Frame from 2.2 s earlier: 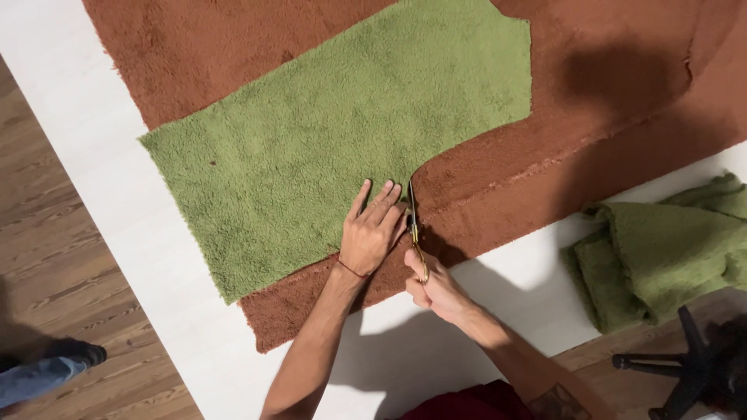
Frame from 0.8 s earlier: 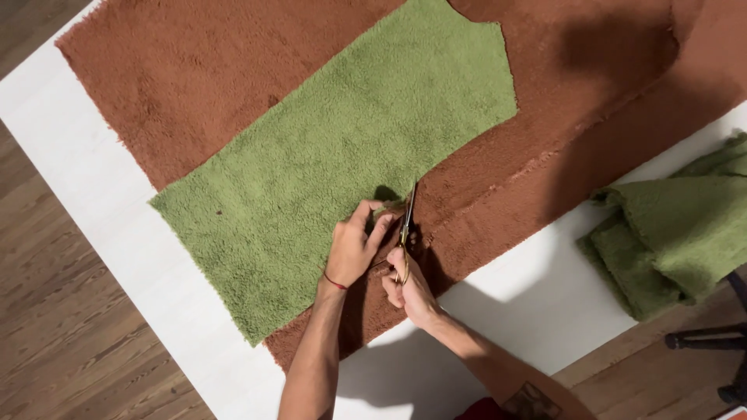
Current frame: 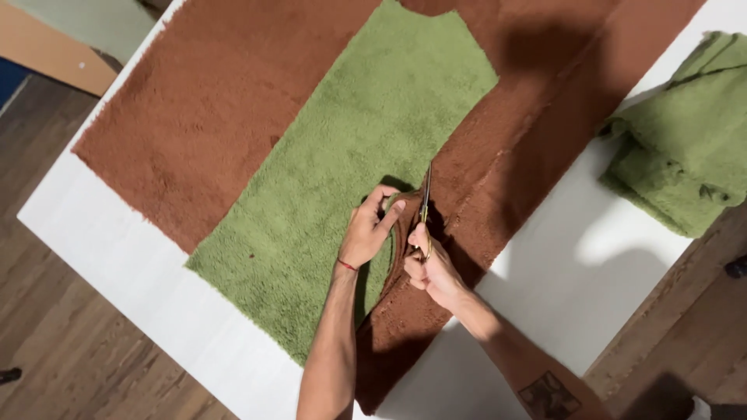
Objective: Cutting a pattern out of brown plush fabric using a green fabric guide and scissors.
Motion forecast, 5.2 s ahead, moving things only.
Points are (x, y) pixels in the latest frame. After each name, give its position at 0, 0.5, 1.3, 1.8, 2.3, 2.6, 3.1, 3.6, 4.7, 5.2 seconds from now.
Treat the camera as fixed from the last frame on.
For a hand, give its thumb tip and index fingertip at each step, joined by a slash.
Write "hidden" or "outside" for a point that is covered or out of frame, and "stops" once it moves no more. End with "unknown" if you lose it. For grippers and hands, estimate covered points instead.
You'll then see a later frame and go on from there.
gold-handled scissors: (424, 213) (427, 212) (429, 201) (431, 196) (436, 192) (440, 185) (446, 177) (456, 168) (476, 153) (483, 144)
left hand: (403, 204)/(398, 195) (402, 205)/(400, 201) (387, 201)/(389, 187) (384, 204)/(388, 187) (385, 205)/(387, 191) (384, 206)/(388, 190) (384, 207)/(388, 191) (384, 210)/(388, 195) stops
right hand: (425, 226)/(411, 244) (427, 224)/(408, 239) (429, 211)/(406, 228) (428, 204)/(405, 219) (431, 198)/(411, 214) (436, 192)/(414, 206) (441, 182)/(418, 196) (452, 172)/(424, 184) (467, 153)/(442, 168) (477, 143)/(453, 161)

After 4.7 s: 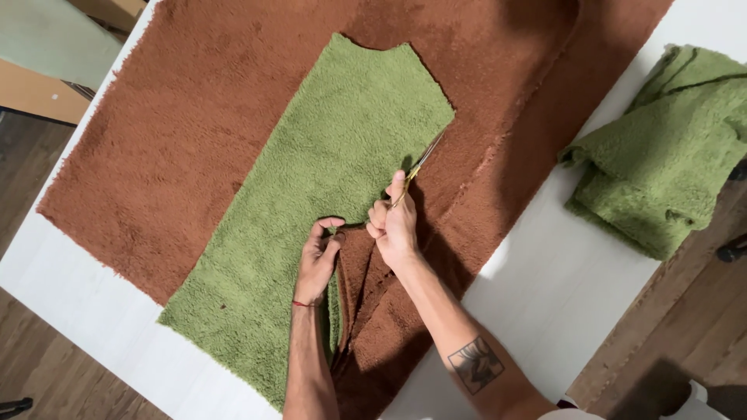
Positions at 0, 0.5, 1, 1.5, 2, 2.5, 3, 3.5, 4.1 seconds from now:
gold-handled scissors: (414, 173) (420, 163) (427, 156) (428, 150) (427, 155) (431, 159) (449, 160) stops
green plush pattern guide: (312, 211) (312, 213) (313, 214) (308, 220) (296, 229) (291, 240) stops
left hand: (340, 240)/(341, 223) (342, 241)/(342, 225) (340, 242)/(341, 227) (338, 244)/(338, 230) (339, 238)/(337, 224) (385, 199)/(370, 185) (414, 145)/(404, 126) (415, 141)/(408, 131) (415, 141)/(408, 131)
right hand: (404, 175)/(386, 190) (412, 164)/(395, 182) (420, 158)/(401, 173) (423, 150)/(405, 170) (439, 141)/(422, 177) (438, 160)/(444, 191) (460, 151)/(468, 186) (463, 165)/(472, 194) (457, 167)/(464, 193)

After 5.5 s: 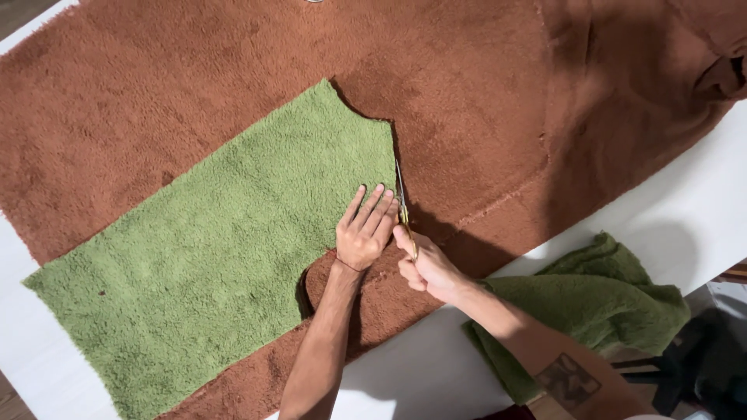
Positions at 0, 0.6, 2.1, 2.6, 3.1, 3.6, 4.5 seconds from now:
gold-handled scissors: (405, 216) (406, 200) (401, 159) (404, 183) (404, 179) (407, 172) (400, 156)
left hand: (394, 214)/(393, 200) (392, 213)/(393, 201) (394, 207)/(393, 199) (370, 200)/(363, 191) (377, 206)/(371, 198) (374, 202)/(366, 194) (383, 147)/(364, 108)
right hand: (401, 229)/(397, 247) (404, 210)/(401, 234) (393, 165)/(399, 188) (410, 194)/(402, 221) (408, 193)/(402, 220) (407, 184)/(407, 208) (398, 174)/(393, 190)

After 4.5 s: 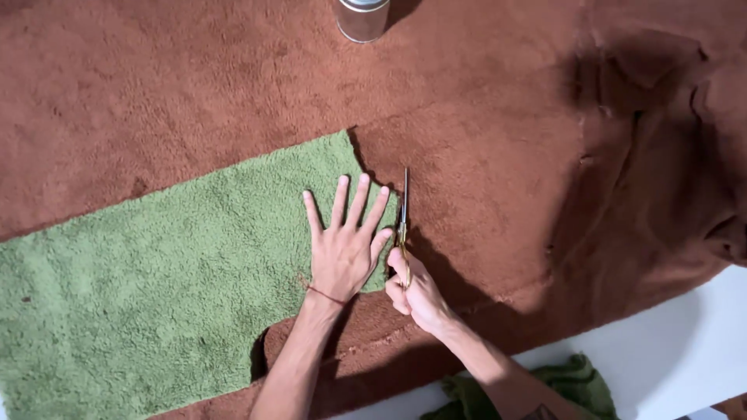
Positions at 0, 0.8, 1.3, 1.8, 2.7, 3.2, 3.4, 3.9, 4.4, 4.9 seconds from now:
gold-handled scissors: (403, 234) (411, 230) (420, 230) (440, 206) (438, 193) (419, 193) (418, 194) (404, 193) (401, 189) (412, 196)
left hand: (391, 229)/(383, 186) (390, 224)/(365, 180) (401, 221)/(381, 193) (403, 202)/(386, 191) (405, 197)/(387, 190) (367, 191)/(325, 151) (369, 193)/(315, 142) (370, 189)/(316, 137) (371, 189)/(314, 139) (377, 193)/(323, 147)
right hand: (397, 254)/(387, 266) (415, 247)/(408, 270) (428, 249)/(430, 267) (453, 224)/(468, 234) (460, 213)/(469, 219) (434, 215)/(449, 222) (432, 218)/(445, 226) (417, 210)/(426, 227) (414, 209)/(419, 230) (425, 214)/(437, 237)

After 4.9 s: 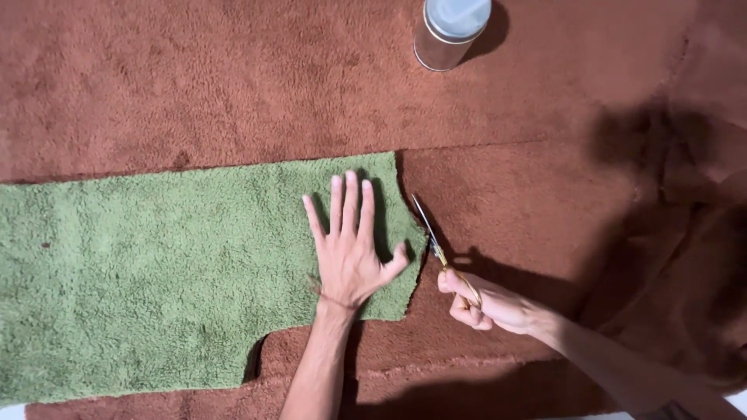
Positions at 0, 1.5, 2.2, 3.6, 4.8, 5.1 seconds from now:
gold-handled scissors: (439, 252) (419, 231) (422, 226) (409, 225) (394, 208) (392, 203)
left hand: (408, 243)/(367, 185) (388, 194)/(376, 143) (389, 191)/(366, 138) (374, 167)/(378, 144) (375, 175)/(407, 110) (373, 177)/(407, 110)
right hand: (450, 275)/(454, 300) (428, 249)/(435, 275) (419, 245)/(417, 265) (411, 245)/(415, 271) (389, 232)/(384, 242) (383, 230)/(377, 239)

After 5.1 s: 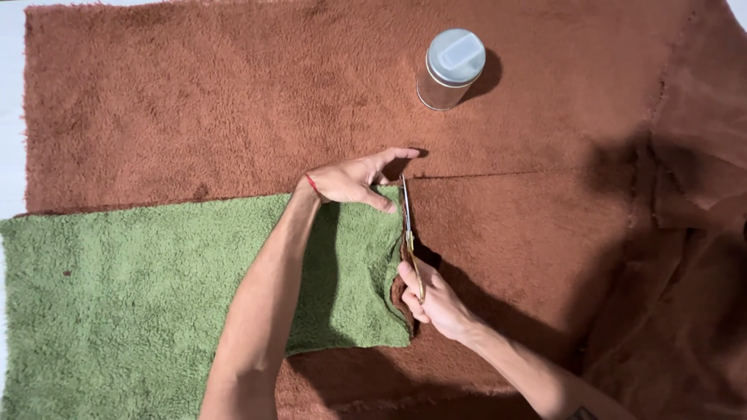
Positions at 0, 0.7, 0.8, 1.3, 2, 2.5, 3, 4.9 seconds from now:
gold-handled scissors: (410, 239) (409, 229) (409, 227) (468, 227) (533, 261) (553, 248) stops
green plush pattern guide: (207, 296) (207, 296) (207, 296) (207, 296) (207, 296) (258, 289) (280, 272) (313, 208)
left hand: (392, 215)/(420, 153) (392, 217)/(415, 147) (391, 218)/(414, 146) (394, 214)/(409, 160) (301, 352)/(269, 329) (82, 392)/(59, 377) (123, 309)/(114, 297) unknown
right hand: (403, 265)/(397, 274) (399, 253)/(401, 265) (404, 249)/(406, 263) (456, 261)/(452, 269) (530, 308)/(545, 282) (473, 243)/(473, 238) (451, 236)/(467, 241) outside

